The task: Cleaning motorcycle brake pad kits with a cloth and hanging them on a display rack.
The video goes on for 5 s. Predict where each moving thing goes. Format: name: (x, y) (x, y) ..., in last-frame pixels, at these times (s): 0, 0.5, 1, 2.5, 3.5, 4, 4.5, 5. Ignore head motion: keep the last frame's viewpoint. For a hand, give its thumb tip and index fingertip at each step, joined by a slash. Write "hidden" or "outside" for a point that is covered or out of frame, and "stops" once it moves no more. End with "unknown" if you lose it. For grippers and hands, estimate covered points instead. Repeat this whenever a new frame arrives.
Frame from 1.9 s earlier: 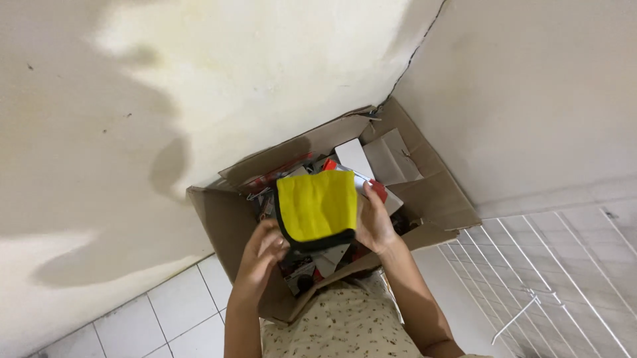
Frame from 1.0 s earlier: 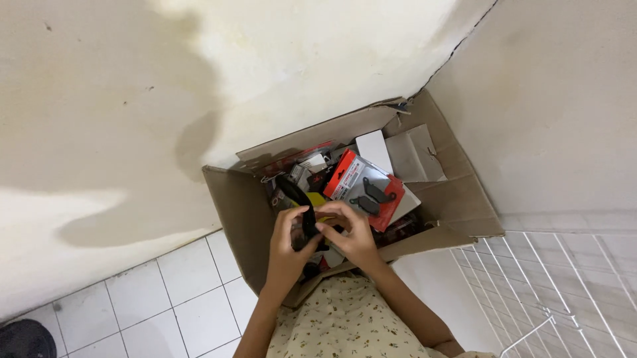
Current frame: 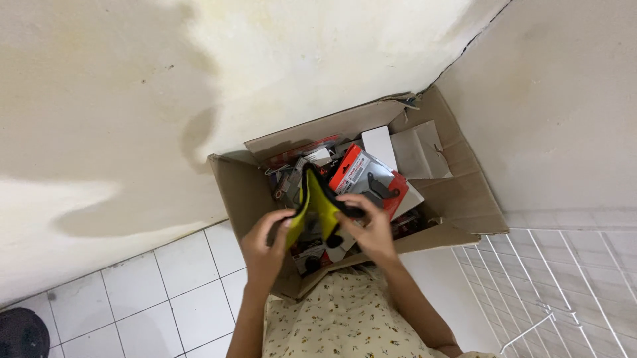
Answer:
yellow cloth with black trim: (318, 206) (328, 218) (338, 220) (320, 240) (315, 224) (314, 210) (351, 150) (361, 200)
red and silver brake pad kit pack: (370, 183) (370, 183) (370, 183) (370, 183) (370, 183) (370, 183) (370, 183) (356, 177)
left hand: (288, 221)/(289, 213) (249, 223)/(251, 213) (261, 224)/(252, 212) (287, 233)/(277, 209) (292, 233)/(291, 215) (285, 233)/(290, 231) (264, 238)/(271, 232) (245, 246)/(253, 243)
right hand: (340, 218)/(340, 197) (400, 207)/(400, 197) (404, 189)/(405, 190) (332, 218)/(333, 212) (334, 226)/(331, 201) (349, 206)/(322, 201) (354, 152)/(352, 138) (355, 197)/(348, 189)

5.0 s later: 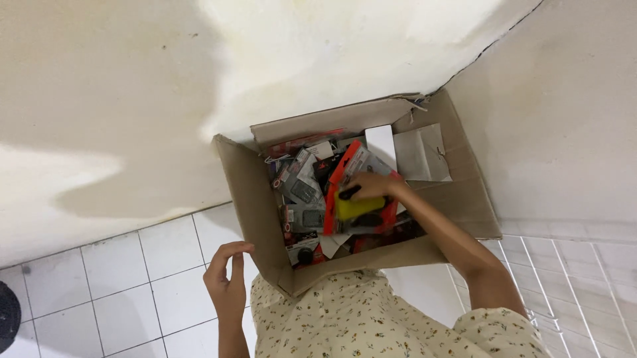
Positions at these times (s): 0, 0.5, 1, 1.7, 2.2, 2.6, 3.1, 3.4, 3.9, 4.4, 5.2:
yellow cloth with black trim: (358, 204) (350, 215) (347, 168) (317, 182) (270, 225) (267, 236) (295, 199) (296, 197) (295, 232) (312, 174) (293, 187)
red and silver brake pad kit pack: (360, 185) (324, 204) (285, 236) (297, 246) (309, 235) (306, 232) (305, 245) (298, 245) (280, 236) (288, 234) (300, 243)
left hand: (240, 251)/(250, 248) (248, 233)/(246, 220) (237, 212)/(274, 192) (250, 221)/(284, 200) (258, 233)/(286, 212) (274, 232)/(292, 215) (266, 231)/(291, 213) (254, 231)/(282, 213) (232, 217)/(264, 196) (239, 220)/(270, 199) (257, 222)/(287, 204)
right hand: (352, 201)/(346, 192) (362, 213)/(352, 205) (352, 174)/(348, 156) (320, 211)/(296, 193) (301, 215)/(271, 207) (297, 218)/(269, 209) (296, 231)/(275, 201) (302, 223)/(280, 197) (316, 226)/(291, 211) (299, 213)/(294, 182) (308, 198)/(283, 182)

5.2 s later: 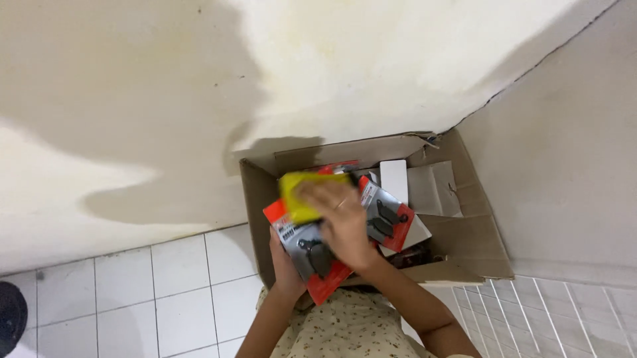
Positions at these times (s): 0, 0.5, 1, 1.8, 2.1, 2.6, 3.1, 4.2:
yellow cloth with black trim: (309, 195) (310, 191) (296, 211) (307, 225) (319, 202) (322, 207) (327, 216) (295, 265)
red and silver brake pad kit pack: (315, 237) (319, 238) (322, 233) (304, 229) (312, 237) (289, 219) (279, 211) (270, 203)
left hand: (270, 230)/(300, 215) (273, 224)/(299, 211) (282, 222)/(294, 211) (259, 212)/(296, 203) (256, 213)/(294, 201) (261, 209)/(282, 197) (246, 203)/(268, 185) (224, 217)/(247, 196)
right hand: (322, 207)/(300, 189) (315, 204)/(291, 198) (301, 219)/(273, 209) (328, 221)/(298, 213) (335, 212)/(305, 199) (339, 221)/(323, 194) (336, 234)/(331, 204) (304, 272)/(296, 244)

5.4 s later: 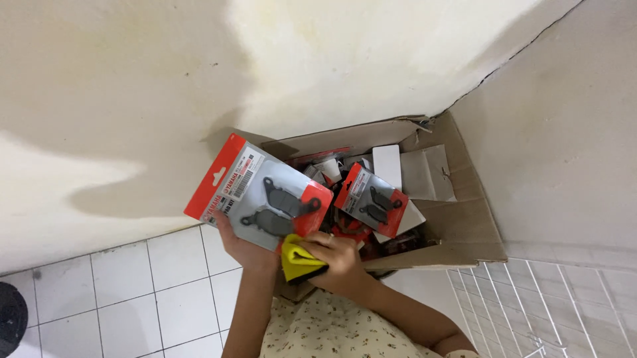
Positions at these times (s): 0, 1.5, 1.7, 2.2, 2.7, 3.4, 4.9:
yellow cloth with black trim: (302, 259) (254, 224) (249, 247) (262, 237) (302, 173) (307, 194) (310, 247)
red and silver brake pad kit pack: (261, 198) (313, 209) (302, 214) (302, 212) (297, 223) (286, 215) (263, 210)
left hand: (215, 209)/(235, 181) (255, 215)/(283, 195) (253, 215)/(283, 196) (249, 215)/(282, 198) (252, 214)/(280, 195) (233, 211)/(266, 191) (221, 203)/(257, 183)
right hand: (306, 268)/(300, 240) (272, 237)/(254, 204) (271, 236)/(242, 223) (290, 231)/(258, 210) (302, 205)/(286, 175) (317, 223)/(291, 196) (324, 250)/(296, 232)

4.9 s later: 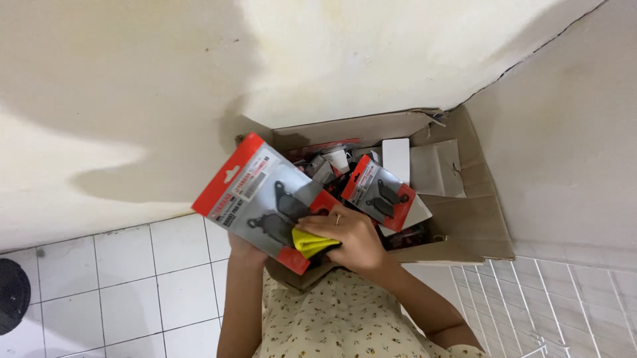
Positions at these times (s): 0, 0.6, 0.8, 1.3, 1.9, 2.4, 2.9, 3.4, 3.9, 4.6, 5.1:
yellow cloth with black trim: (314, 243) (322, 267) (340, 217) (345, 192) (279, 242) (261, 264) (263, 234) (308, 198) (287, 175) (244, 215) (236, 231)
red and silver brake pad kit pack: (269, 204) (272, 204) (276, 208) (274, 215) (303, 212) (306, 214) (315, 208) (298, 211) (300, 201) (258, 197) (281, 202)
left hand: (227, 195)/(264, 176) (235, 185)/(269, 162) (248, 184)/(284, 162) (250, 199)/(279, 173) (279, 216)/(301, 206) (318, 209)/(337, 195) (301, 240)/(317, 224) (307, 261)/(321, 241) (331, 277)/(342, 250) (345, 277)/(349, 248) (347, 266)/(346, 237)
right hand: (327, 247)/(301, 227) (332, 262)/(313, 256) (349, 228)/(334, 206) (354, 203)/(347, 175) (302, 237)/(293, 213) (281, 244)/(267, 219) (284, 213)/(259, 204) (305, 214)/(291, 221) (307, 192)/(279, 171) (239, 236)/(226, 197) (227, 244)/(222, 213)

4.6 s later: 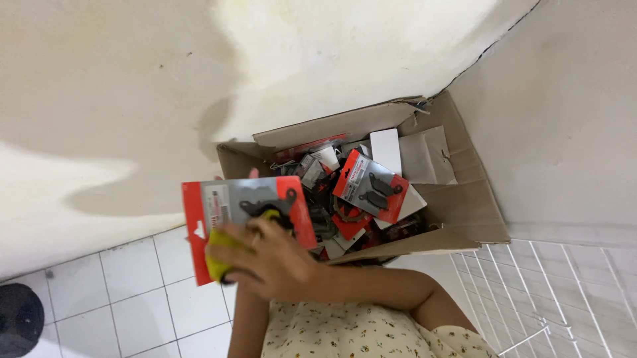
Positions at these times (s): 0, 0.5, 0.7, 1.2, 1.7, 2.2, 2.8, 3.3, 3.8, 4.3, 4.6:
yellow cloth with black trim: (231, 253) (222, 276) (234, 250) (245, 227) (237, 260) (287, 216) (298, 212) (300, 233) (281, 269) (275, 258) (276, 256)
red and silver brake pad kit pack: (249, 224) (274, 226) (279, 226) (269, 223) (296, 217) (270, 236) (272, 252) (227, 238) (236, 234) (241, 242) (242, 240)
left hand: (347, 304)/(349, 268) (349, 290)/(346, 255) (330, 273)/(328, 240) (314, 264)/(309, 231) (294, 256)/(287, 224) (286, 245)/(276, 212) (278, 266)/(240, 204) (220, 268)/(182, 211) (202, 261)/(189, 203) (191, 261)/(198, 203) (192, 245)/(204, 205)
right hand: (228, 276)/(210, 236) (213, 292)/(204, 259) (225, 259)/(222, 234) (232, 248)/(233, 230) (232, 275)/(230, 262) (275, 228)/(279, 216) (290, 220)/(294, 211) (297, 233)/(298, 223) (280, 274)/(279, 264) (272, 260)/(270, 242) (281, 269)/(268, 241)

